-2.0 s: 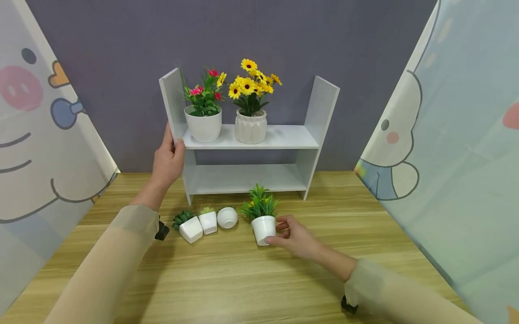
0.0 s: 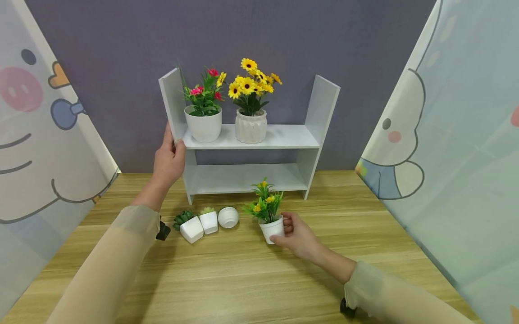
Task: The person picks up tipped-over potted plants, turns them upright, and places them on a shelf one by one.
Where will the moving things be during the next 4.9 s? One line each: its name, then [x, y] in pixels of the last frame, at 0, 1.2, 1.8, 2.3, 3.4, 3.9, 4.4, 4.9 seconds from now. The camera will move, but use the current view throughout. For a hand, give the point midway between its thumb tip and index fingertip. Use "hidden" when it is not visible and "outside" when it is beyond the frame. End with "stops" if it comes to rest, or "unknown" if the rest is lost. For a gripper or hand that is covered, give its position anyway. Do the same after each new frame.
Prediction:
yellow flowers in small white pot: [271, 221] [272, 209] [272, 209] [272, 208] [272, 208] [272, 208] [277, 202] [287, 187]
right hand: [276, 231] [275, 220] [276, 215] [276, 216] [277, 218] [273, 219] [277, 211] [288, 198]

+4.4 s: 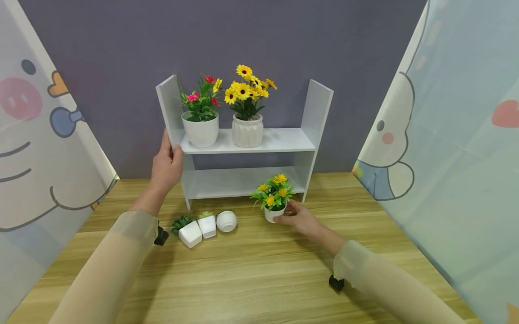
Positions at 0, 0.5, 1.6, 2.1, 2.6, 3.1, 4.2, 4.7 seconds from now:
yellow flowers in small white pot: [274, 204] [284, 189] [295, 150] [294, 137] [291, 132] [289, 126] stops
right hand: [275, 213] [285, 200] [296, 166] [297, 145] [296, 137] [291, 133] [293, 130] [299, 134]

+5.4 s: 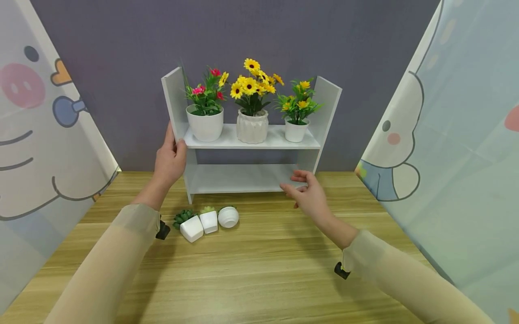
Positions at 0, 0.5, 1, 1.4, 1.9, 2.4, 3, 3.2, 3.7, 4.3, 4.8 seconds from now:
green succulent in round white pot: [229, 216] [229, 216] [229, 216] [229, 216] [228, 216] [229, 217] [230, 218] [232, 219] [234, 221] [233, 221] [243, 211]
right hand: [287, 179] [270, 209] [246, 224] [233, 222] [227, 219] [228, 222] [231, 226] [233, 227] [234, 228] [231, 227] [241, 215]

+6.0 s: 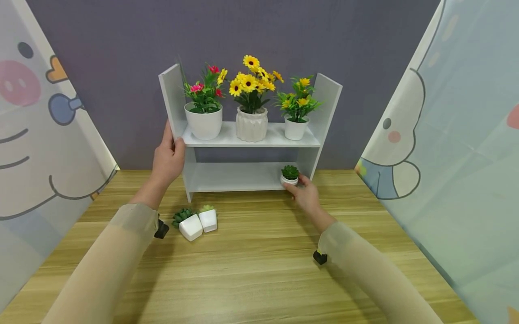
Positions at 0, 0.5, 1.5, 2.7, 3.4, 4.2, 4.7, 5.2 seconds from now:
right hand: [291, 179] [292, 177] [297, 182] [251, 220] [212, 223] [212, 220] [214, 216] [209, 218]

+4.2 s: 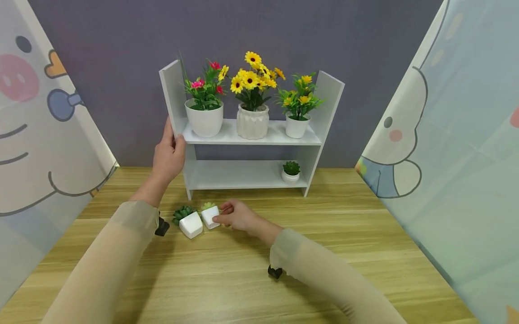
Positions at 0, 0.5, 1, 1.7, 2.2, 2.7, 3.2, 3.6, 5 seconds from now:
light green succulent in square white pot: [210, 215] [213, 213] [213, 214] [217, 214] [219, 214] [221, 215] [221, 215] [224, 216] [251, 180]
right hand: [212, 218] [214, 214] [209, 216] [215, 218] [218, 220] [223, 221] [224, 221] [225, 222] [252, 180]

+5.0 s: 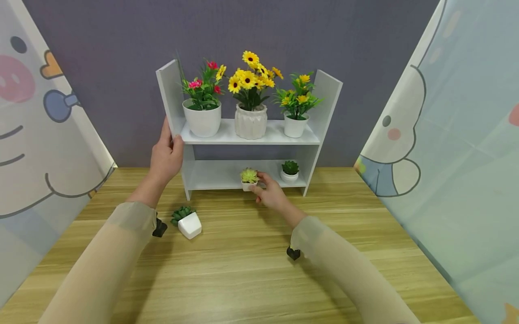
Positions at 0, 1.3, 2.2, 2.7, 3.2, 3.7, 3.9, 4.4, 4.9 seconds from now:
right hand: [251, 180] [253, 173] [255, 200] [229, 216] [196, 228] [188, 231] [190, 229] [187, 222] [190, 226]

